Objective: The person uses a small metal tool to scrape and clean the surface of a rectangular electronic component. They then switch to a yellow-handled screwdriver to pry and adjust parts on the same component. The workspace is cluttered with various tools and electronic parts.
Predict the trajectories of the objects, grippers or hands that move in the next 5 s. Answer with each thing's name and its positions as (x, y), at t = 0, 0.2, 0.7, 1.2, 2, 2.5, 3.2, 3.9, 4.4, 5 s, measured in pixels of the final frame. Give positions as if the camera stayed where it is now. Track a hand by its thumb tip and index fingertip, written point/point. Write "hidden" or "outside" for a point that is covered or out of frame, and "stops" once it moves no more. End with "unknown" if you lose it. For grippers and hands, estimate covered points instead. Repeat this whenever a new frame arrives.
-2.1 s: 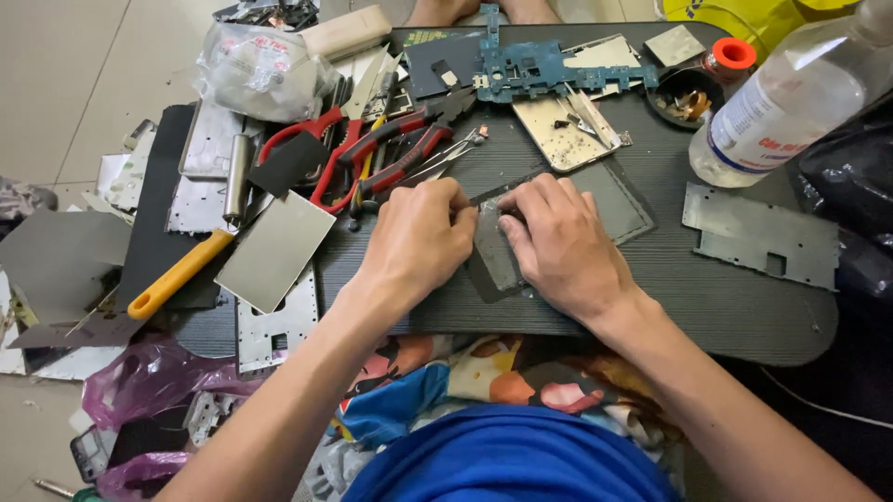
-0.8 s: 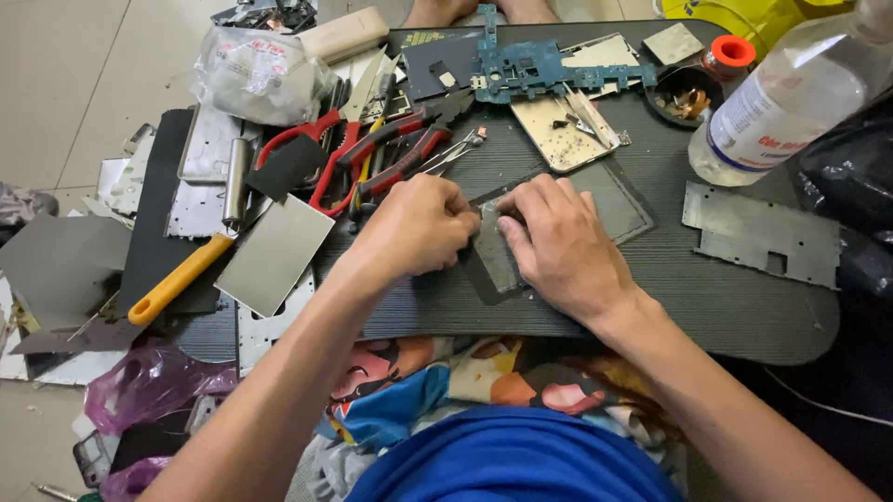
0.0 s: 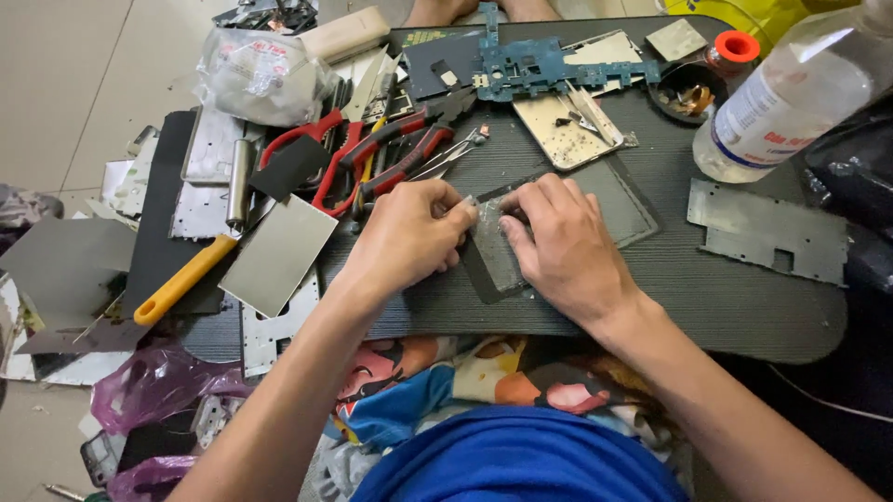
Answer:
gray phone screen panel with black border: (560, 226) (558, 232) (553, 235) (552, 233) (553, 233) (555, 233) (554, 233) (555, 233) (555, 232) (539, 242)
left hand: (467, 214)/(465, 226) (458, 214)/(467, 215) (455, 214)/(456, 218) (462, 206)/(458, 220) (465, 206)/(471, 215) (463, 193)/(464, 199) (472, 181)/(458, 185) (473, 196)/(473, 199) (466, 185)/(467, 194) (446, 199)/(459, 188)
right hand: (504, 218)/(506, 208) (502, 217)/(506, 206) (503, 232)/(494, 213) (501, 225)/(508, 196) (504, 230)/(512, 196) (501, 224)/(510, 194) (497, 226)/(512, 193) (504, 225)/(512, 194) (504, 222)/(513, 194) (492, 221)/(481, 197)

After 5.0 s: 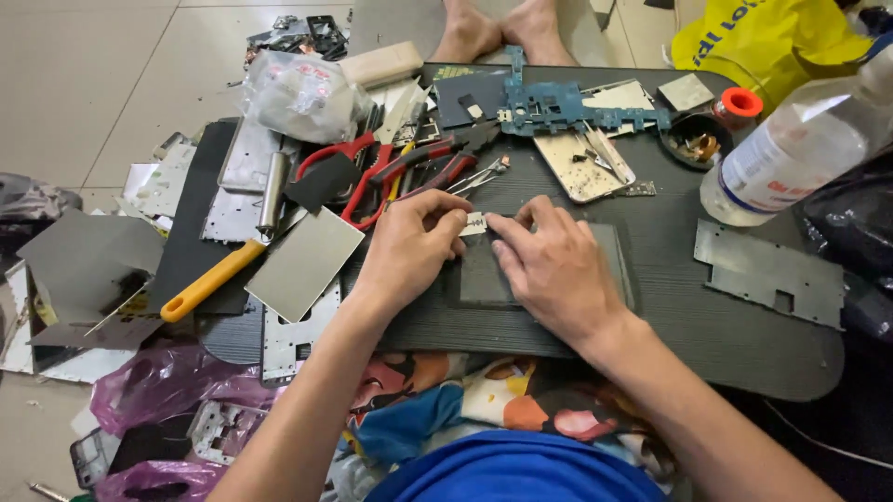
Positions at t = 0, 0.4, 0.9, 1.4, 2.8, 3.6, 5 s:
small razor blade: (473, 223) (469, 227) (470, 225) (474, 221) (483, 217) (482, 224) (491, 225)
left hand: (459, 220)/(471, 211) (465, 232)/(465, 211) (462, 229)/(464, 213) (466, 223)/(462, 220) (476, 221)/(480, 215) (469, 215)/(477, 221) (475, 224)/(482, 227)
right hand: (499, 243)/(490, 220) (484, 240)/(488, 227) (483, 239)/(492, 213) (490, 274)/(513, 214) (487, 274)/(513, 221) (482, 277)/(514, 220) (482, 279)/(514, 221)

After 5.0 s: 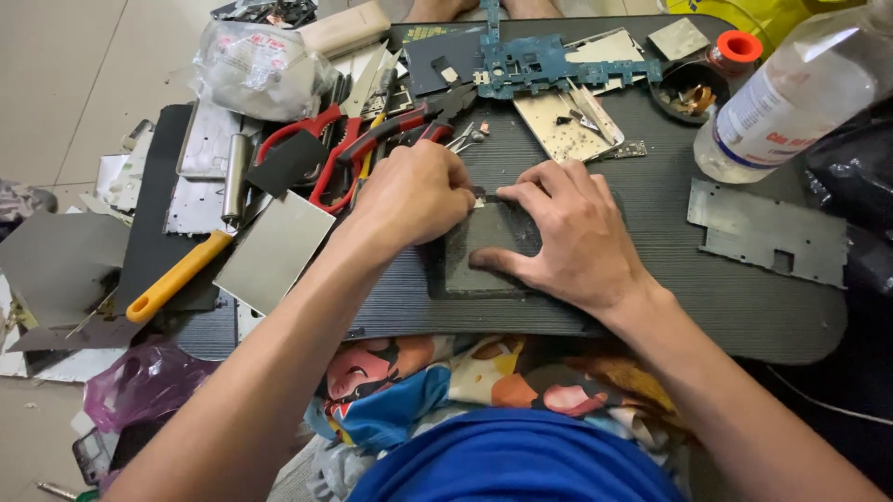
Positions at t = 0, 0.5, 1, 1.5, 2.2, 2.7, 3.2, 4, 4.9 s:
gray phone screen panel with black border: (530, 247) (531, 247) (535, 245) (536, 242) (539, 229) (546, 229) (546, 229) (543, 221) (519, 244)
small razor blade: (477, 199) (465, 186) (462, 180) (445, 211) (456, 195) (471, 170) (469, 182) (450, 196) (416, 189)
left hand: (460, 199)/(468, 202) (454, 192)/(452, 183) (454, 189)/(452, 183) (438, 219)/(436, 214) (451, 213)/(449, 202) (461, 179)/(468, 169) (469, 193)/(476, 187) (443, 209)/(447, 208) (408, 199)/(411, 197)
right hand: (469, 258)/(502, 193) (485, 252)/(487, 183) (491, 237)/(491, 199) (494, 316)/(496, 182) (487, 232)/(501, 168) (480, 225)/(461, 206) (507, 210)/(502, 200) (499, 271)/(503, 177) (487, 312)/(457, 238)

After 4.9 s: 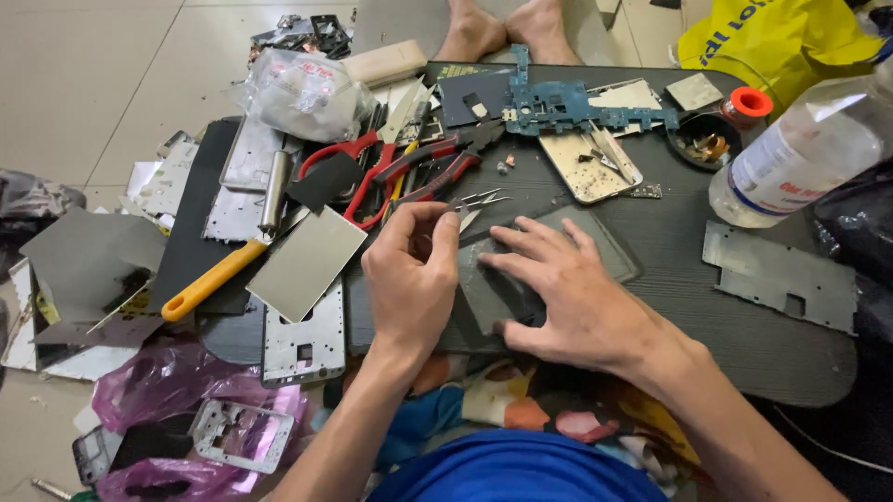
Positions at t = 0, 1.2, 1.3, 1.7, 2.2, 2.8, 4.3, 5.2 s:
gray phone screen panel with black border: (544, 271) (544, 238) (547, 236) (549, 241) (546, 239) (543, 241) (558, 237) (556, 239)
small razor blade: (455, 211) (475, 223) (477, 232) (473, 238) (468, 226) (471, 226) (448, 230) (474, 210)
curved silver tweezers: (460, 204) (460, 204) (460, 204) (460, 204) (460, 204) (461, 198) (433, 225) (433, 225)
straight silver tweezers: (466, 222) (466, 222) (466, 222) (466, 222) (466, 222) (470, 208) (476, 297) (476, 297)
left hand: (448, 220)/(449, 218) (469, 229)/(466, 231) (470, 235)/(465, 238) (469, 247)/(459, 249) (467, 235)/(453, 232) (466, 237)/(452, 232) (442, 244)/(439, 235) (476, 222)/(466, 188)
right hand: (509, 333)/(484, 260) (548, 246)/(551, 201) (541, 244)/(551, 205) (521, 235)/(528, 205) (512, 225)/(521, 203) (516, 267)/(509, 231) (517, 265)/(524, 218) (517, 265)/(526, 216)

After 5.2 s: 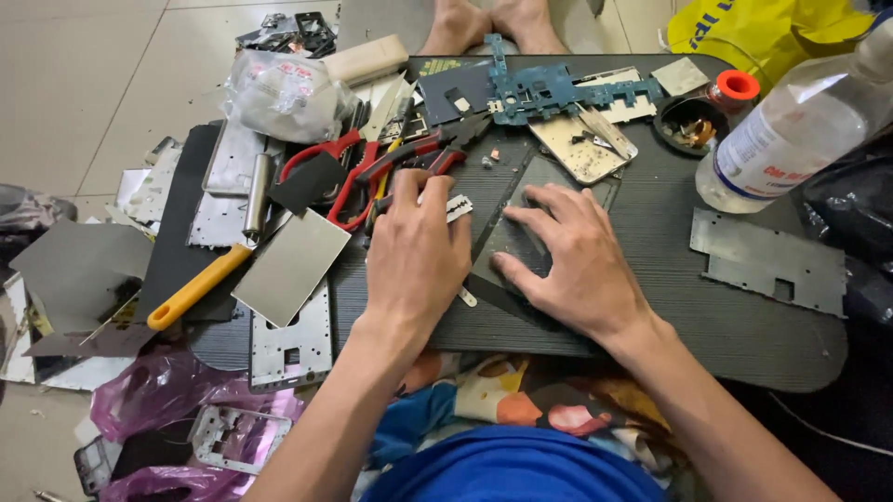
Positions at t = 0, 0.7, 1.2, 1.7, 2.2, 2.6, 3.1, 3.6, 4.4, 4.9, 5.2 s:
small razor blade: (456, 208) (462, 209) (483, 223) (480, 239) (479, 254) stops
left hand: (460, 221)/(448, 187) (453, 220)/(440, 205) (475, 230)/(470, 238) (469, 251)/(469, 252) (463, 260)/(467, 259) (466, 260)/(471, 260) (474, 254)/(475, 257) stops
right hand: (502, 261)/(509, 212) (502, 264)/(511, 215) (503, 258)/(512, 211) (502, 249)/(505, 213) (506, 242)/(506, 213) stops

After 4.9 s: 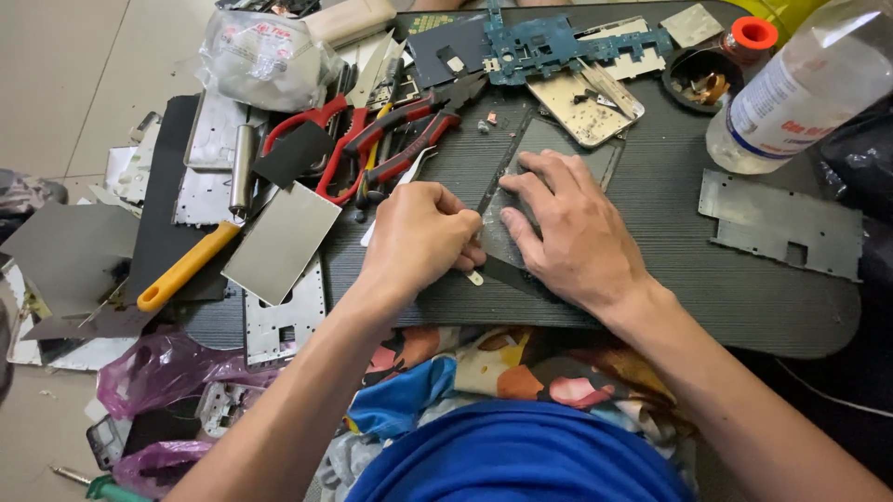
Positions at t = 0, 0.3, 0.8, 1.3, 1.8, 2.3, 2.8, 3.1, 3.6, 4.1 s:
small razor blade: (479, 223) (481, 223) (485, 219) (482, 217) (481, 220) (473, 223) (477, 227) (483, 222) (428, 179) (414, 184)
left hand: (468, 232)/(474, 230) (470, 228)/(474, 226) (476, 224)/(478, 218) (472, 212)/(476, 215) (472, 216)/(474, 218) (455, 219)/(464, 220) (466, 226)/(474, 227) (470, 222)/(476, 225) (425, 171)/(432, 173) (403, 177)/(418, 169)
right hand: (506, 209)/(506, 181) (505, 209)/(505, 181) (507, 211)/(507, 183) (507, 210)/(507, 182) (506, 211)/(508, 183) (504, 211)/(505, 183) (505, 210)/(506, 182) (509, 212)/(510, 184) (521, 185)/(529, 176) (449, 214)/(432, 192)

